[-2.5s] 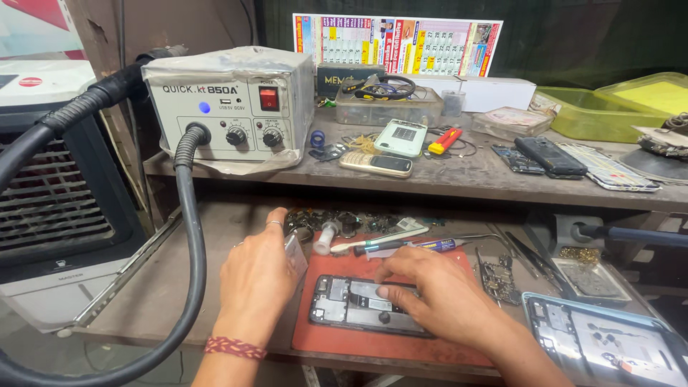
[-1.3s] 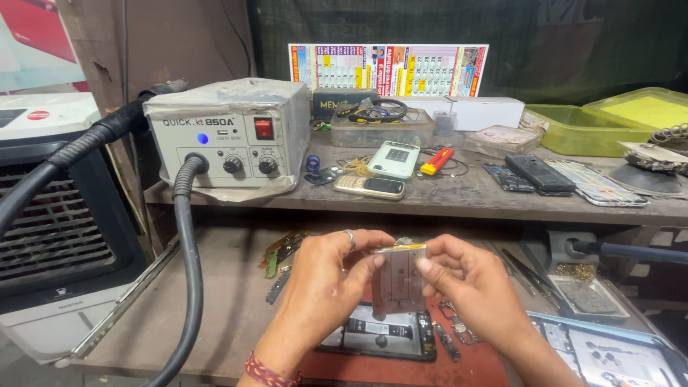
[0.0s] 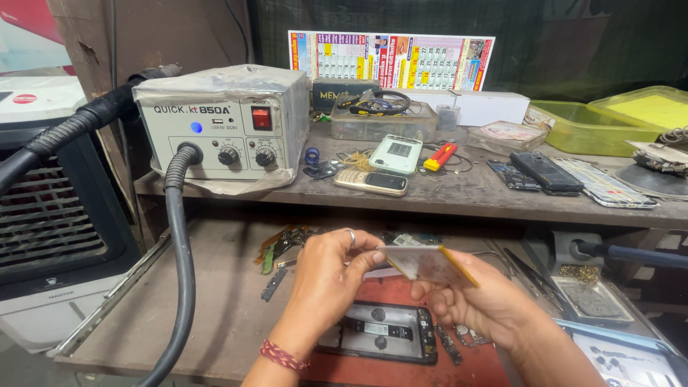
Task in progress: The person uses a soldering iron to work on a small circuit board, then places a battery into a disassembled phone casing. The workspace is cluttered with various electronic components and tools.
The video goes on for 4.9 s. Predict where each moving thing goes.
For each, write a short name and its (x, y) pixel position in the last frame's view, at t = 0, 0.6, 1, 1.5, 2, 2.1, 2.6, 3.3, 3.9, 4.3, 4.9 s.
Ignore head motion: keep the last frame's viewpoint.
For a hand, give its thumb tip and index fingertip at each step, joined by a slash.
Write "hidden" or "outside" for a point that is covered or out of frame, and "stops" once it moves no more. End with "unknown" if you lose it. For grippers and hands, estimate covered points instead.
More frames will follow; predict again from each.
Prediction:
white phone battery with yellow edges: (427, 266) (425, 262) (425, 265) (421, 268) (424, 263) (426, 262) (418, 268) (392, 295) (383, 320) stops
left hand: (381, 254)/(380, 247) (379, 245)/(386, 271) (379, 252)/(384, 266) (379, 262)/(381, 256) (370, 249)/(373, 245) (365, 250)/(368, 244) (372, 267)/(370, 251) (349, 281)/(351, 271) (346, 297)/(345, 283) (344, 299)/(342, 284) (341, 301)/(343, 284)
right hand: (440, 242)/(416, 261) (448, 249)/(443, 270) (450, 252)/(434, 262) (444, 255)/(426, 258) (444, 264)/(433, 255) (446, 264)/(435, 255) (436, 271)/(428, 259) (415, 285)/(416, 272) (412, 301)/(412, 305) (409, 301)/(413, 303) (406, 301)/(409, 301)

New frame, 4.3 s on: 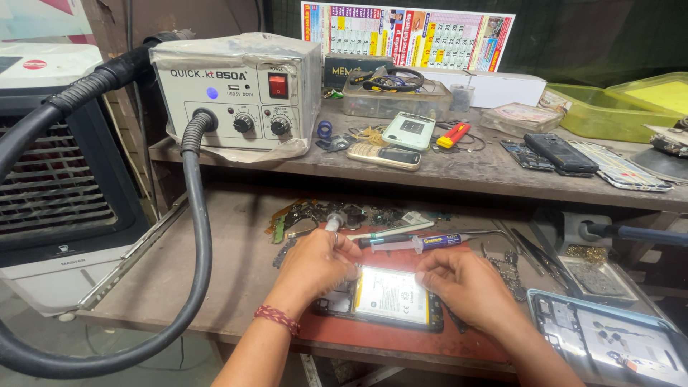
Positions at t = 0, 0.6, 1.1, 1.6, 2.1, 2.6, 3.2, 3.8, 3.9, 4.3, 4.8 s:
white phone battery with yellow edges: (391, 296) (389, 297) (390, 300) (388, 301) (389, 300) (390, 301) (389, 301) (379, 296) stops
left hand: (354, 273)/(352, 259) (352, 274)/(354, 258) (353, 280)/(354, 259) (345, 274)/(346, 252) (355, 295)/(358, 261) (358, 296)/(364, 272) (352, 306)/(361, 280) (343, 275)/(356, 264) (346, 274)/(354, 263) stops
right hand: (419, 277)/(422, 280) (415, 277)/(419, 277) (415, 280)/(418, 278) (414, 296)/(412, 279) (392, 313)/(389, 282) (397, 314)/(390, 282) (388, 314)/(382, 281) (382, 278)/(374, 267) (380, 279)/(371, 268) stops

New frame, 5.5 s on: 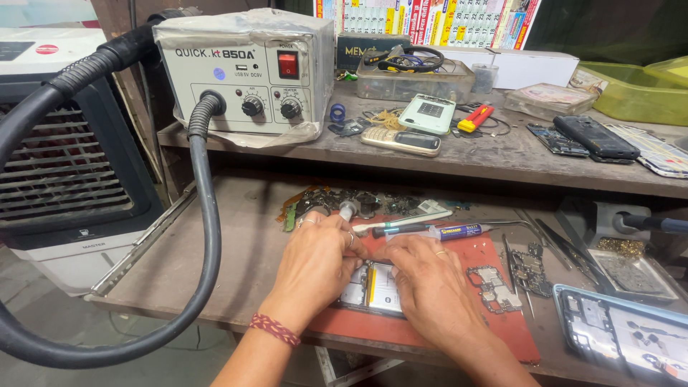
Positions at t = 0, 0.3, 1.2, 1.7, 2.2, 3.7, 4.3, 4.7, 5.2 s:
left hand: (355, 263)/(361, 255) (354, 261)/(366, 254) (339, 250)/(361, 247) (345, 264)/(363, 262) (337, 267)/(365, 257) (343, 262)/(363, 256) (341, 268)/(366, 256) stops

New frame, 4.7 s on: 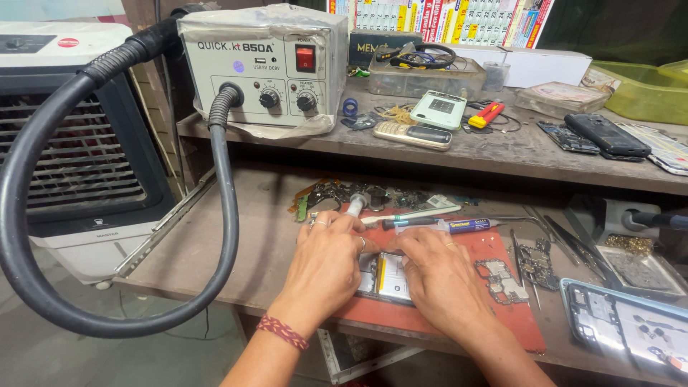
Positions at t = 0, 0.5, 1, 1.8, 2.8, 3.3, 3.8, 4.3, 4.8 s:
left hand: (348, 257)/(374, 248) (347, 257)/(374, 250) (347, 255)/(375, 247) (347, 257)/(371, 249) (351, 257)/(375, 250) (348, 261)/(376, 252) (349, 261)/(376, 249) (351, 268)/(376, 257) (344, 271)/(375, 258)

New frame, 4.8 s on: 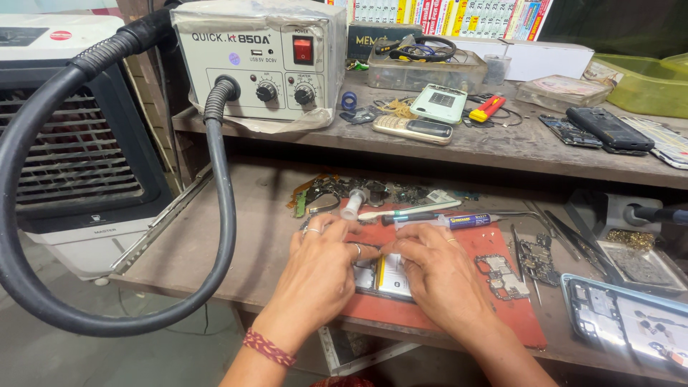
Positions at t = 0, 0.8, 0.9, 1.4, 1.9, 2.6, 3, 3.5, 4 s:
left hand: (342, 267)/(373, 255) (349, 267)/(377, 252) (346, 268)/(375, 254) (343, 268)/(372, 254) (342, 267)/(370, 255) (340, 266)/(368, 258) (341, 264)/(373, 253) (345, 258)/(378, 243) (353, 257)/(377, 246)

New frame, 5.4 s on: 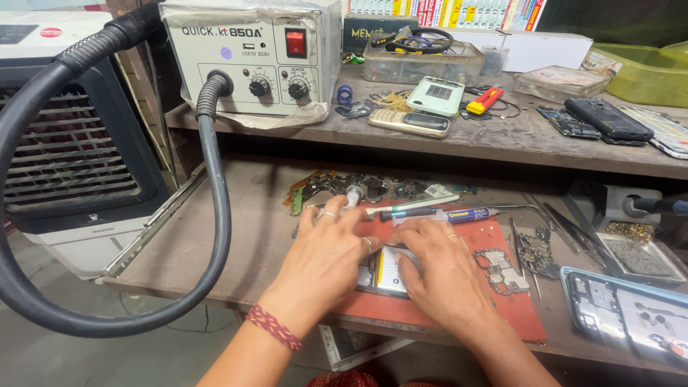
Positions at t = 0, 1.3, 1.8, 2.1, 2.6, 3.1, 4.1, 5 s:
white phone battery with yellow edges: (396, 271) (401, 277) (415, 278) stops
left hand: (352, 252)/(375, 243) (348, 262)/(378, 244) (339, 257)/(368, 237) (340, 259)/(373, 241) (350, 259)/(374, 245) (343, 267)/(372, 272) (405, 283)/(409, 250) (403, 284)/(406, 258)
right hand: (400, 258)/(394, 243) (400, 256)/(396, 246) (405, 255)/(400, 225) (408, 252)/(404, 215) (406, 253)/(400, 217) (424, 236)/(415, 211) (474, 232)/(467, 224) (466, 274)/(453, 264)

